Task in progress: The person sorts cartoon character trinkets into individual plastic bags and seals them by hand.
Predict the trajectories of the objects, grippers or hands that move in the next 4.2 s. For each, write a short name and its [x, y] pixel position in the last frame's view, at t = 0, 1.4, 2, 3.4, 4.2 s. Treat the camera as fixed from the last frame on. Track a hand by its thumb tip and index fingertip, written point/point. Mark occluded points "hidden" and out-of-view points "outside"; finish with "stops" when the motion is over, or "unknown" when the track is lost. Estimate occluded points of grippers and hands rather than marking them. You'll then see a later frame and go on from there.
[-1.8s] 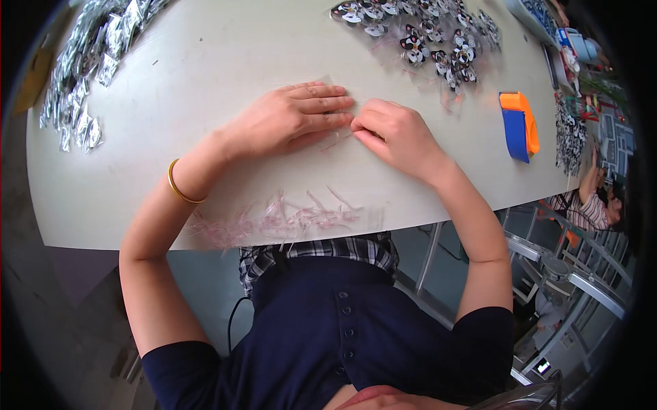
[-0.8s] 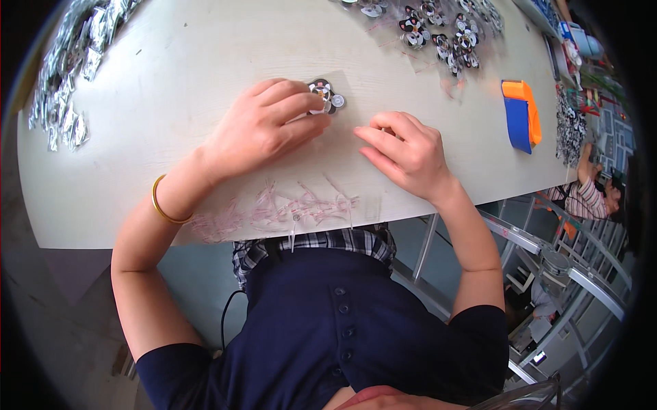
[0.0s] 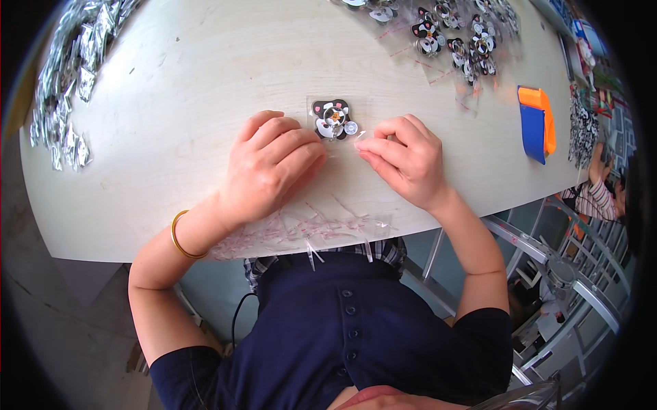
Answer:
panda trinket in clear bag: [333, 120] [341, 122] [337, 123] [333, 108] [130, 29]
left hand: [314, 160]/[319, 149] [322, 190]/[345, 140] [318, 188]/[339, 139] [340, 179]/[358, 124] [320, 123]/[362, 98]
right hand: [365, 157]/[365, 144] [366, 142]/[374, 146] [366, 139]/[386, 151] [356, 96]/[369, 94] [360, 172]/[354, 147]

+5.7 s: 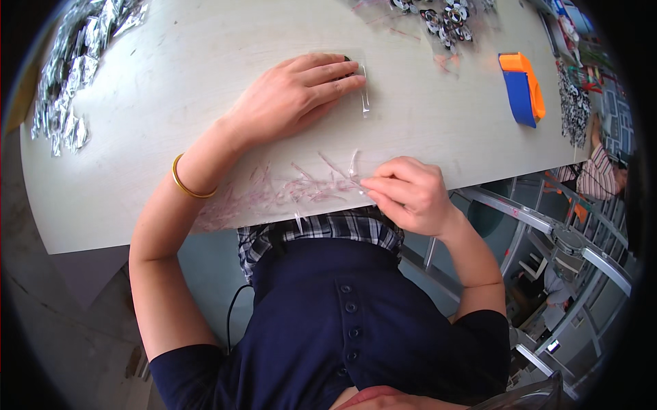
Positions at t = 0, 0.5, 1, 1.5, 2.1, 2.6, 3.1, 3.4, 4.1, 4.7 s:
panda trinket in clear bag: [342, 80] [343, 81] [350, 74] [349, 84] [348, 89] [348, 87] [348, 85] [348, 87] [348, 84] [307, 76]
left hand: [331, 97]/[362, 76] [316, 138]/[325, 118] [323, 104]/[337, 90] [320, 117]/[337, 98] [321, 114]/[320, 107] [327, 153]/[355, 114] unknown
right hand: [376, 188]/[375, 180] [373, 129]/[375, 125] [377, 116]/[383, 94] [374, 118]/[361, 103] [369, 112]/[373, 111] [369, 109]/[376, 115] [369, 110]/[377, 115] [373, 109]/[377, 112] [376, 115]/[367, 80] [383, 59]/[384, 34]

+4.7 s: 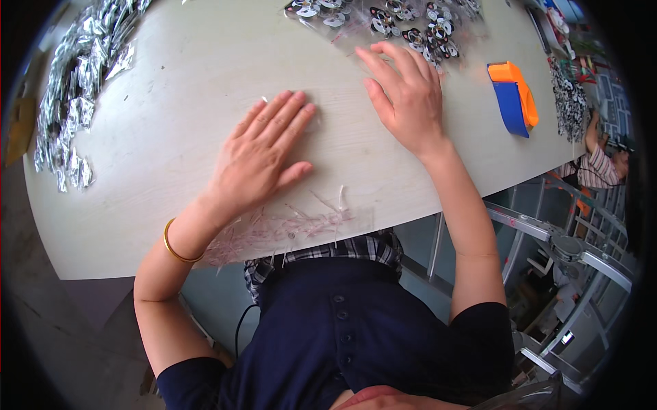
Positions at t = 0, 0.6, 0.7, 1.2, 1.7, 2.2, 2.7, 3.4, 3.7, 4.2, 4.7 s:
panda trinket in clear bag: [292, 112] [108, 107] stops
thin red-printed backing strip: hidden [338, 157] [339, 156] [341, 154] [358, 206] hidden hidden hidden hidden hidden hidden
left hand: [306, 158]/[303, 100] [317, 138]/[341, 111] [319, 138]/[341, 110] [318, 136]/[343, 109] [317, 134]/[345, 106] [313, 182]/[328, 155] [314, 159]/[318, 148] [305, 157]/[306, 131] [317, 180]/[342, 140] [319, 180]/[339, 135] [322, 177]/[342, 129]
right hand: [364, 87]/[362, 61] [356, 161]/[350, 144] [363, 152]/[358, 140] [357, 159]/[363, 157] [375, 206]/[371, 195] [363, 159]/[363, 155] [360, 150]/[359, 141] [353, 139]/[361, 142] [353, 139]/[362, 143] [354, 140]/[363, 144] [356, 145]/[365, 144]

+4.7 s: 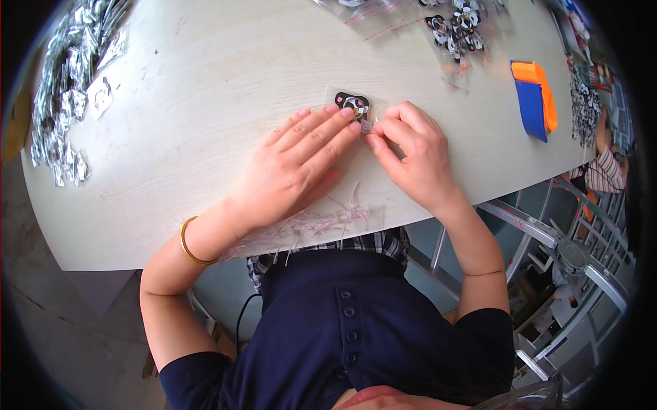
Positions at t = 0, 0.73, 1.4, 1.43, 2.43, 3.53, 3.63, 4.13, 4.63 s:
panda trinket in clear bag: [351, 111] [351, 121] [349, 117] [348, 117] [355, 114] [344, 120] [341, 122] stops
left hand: [331, 170]/[356, 121] [329, 150]/[347, 93] [311, 154]/[313, 136] [310, 158]/[315, 136] [329, 185]/[359, 141] [320, 160]/[334, 147] [317, 163]/[328, 152] [312, 154]/[309, 145] [335, 202]/[355, 157]
right hand: [370, 138]/[379, 137] [375, 149]/[376, 144] [372, 132]/[381, 139] [373, 132]/[382, 139] [377, 138]/[381, 141] [375, 164]/[372, 150] [375, 160]/[375, 145] [365, 145]/[373, 143] [364, 139]/[374, 143]

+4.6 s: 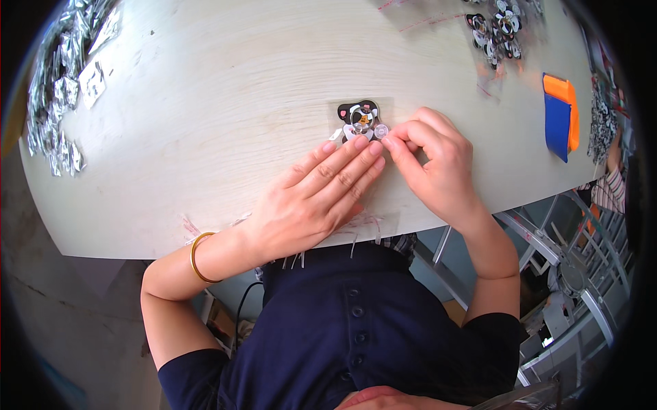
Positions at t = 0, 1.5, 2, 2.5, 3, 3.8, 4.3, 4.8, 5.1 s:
panda trinket in clear bag: [360, 122] [360, 116] [347, 122] [117, 56] stops
panda trinket in clear bag: hidden hidden hidden outside [365, 95] [394, 98] stops
panda trinket in clear bag: hidden hidden hidden outside [332, 83] [315, 70] stops
panda trinket in clear bag: hidden hidden hidden outside [327, 64] [276, 24] stops
thin red-printed backing strip: hidden hidden hidden hidden hidden [393, 144] [402, 153] [400, 209] hidden
left hand: [348, 202]/[374, 157] [337, 196]/[373, 144] [361, 196]/[372, 119] [268, 73]/[296, 19] [325, 153]/[369, 131] [376, 133]/[416, 117] [362, 133]/[410, 120] [358, 142]/[418, 125] [353, 158]/[379, 144]
right hand: [385, 138]/[396, 144] [414, 137]/[420, 93] [384, 146]/[365, 117] [352, 60]/[358, 13] [404, 113]/[388, 81] [418, 148]/[421, 144] [414, 156]/[415, 152] [412, 216]/[410, 207] [412, 171]/[414, 145]

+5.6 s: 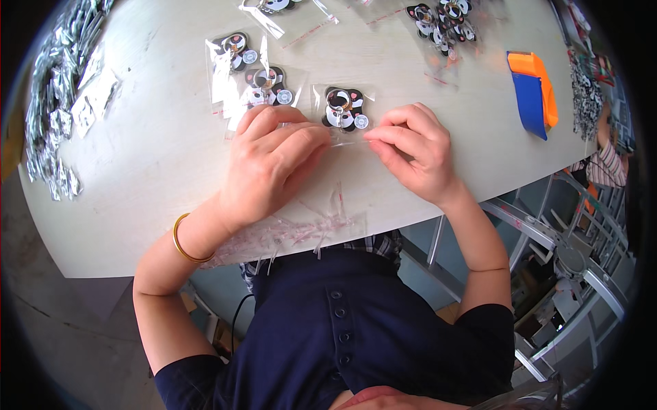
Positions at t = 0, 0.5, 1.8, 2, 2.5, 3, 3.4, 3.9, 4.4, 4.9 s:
panda trinket in clear bag: [344, 109] [343, 112] [342, 108] [342, 107] [341, 108] [342, 108] [327, 136] [120, 134] stops
panda trinket in clear bag: [266, 89] [266, 89] [266, 89] [266, 89] [266, 89] [266, 89] [266, 89] [307, 77] [309, 81] [308, 84]
thin red-printed backing strip: hidden hidden [236, 140] [236, 140] [236, 140] [236, 140] [236, 140] [307, 129] [327, 205] [355, 205]
left hand: [313, 149]/[322, 140] [308, 137]/[306, 98] [313, 171]/[343, 132] [314, 171]/[343, 131] [312, 173]/[341, 127] [313, 166]/[345, 120] [342, 196]/[339, 152] [253, 123]/[292, 98] [312, 115]/[344, 92] [309, 113]/[347, 89]

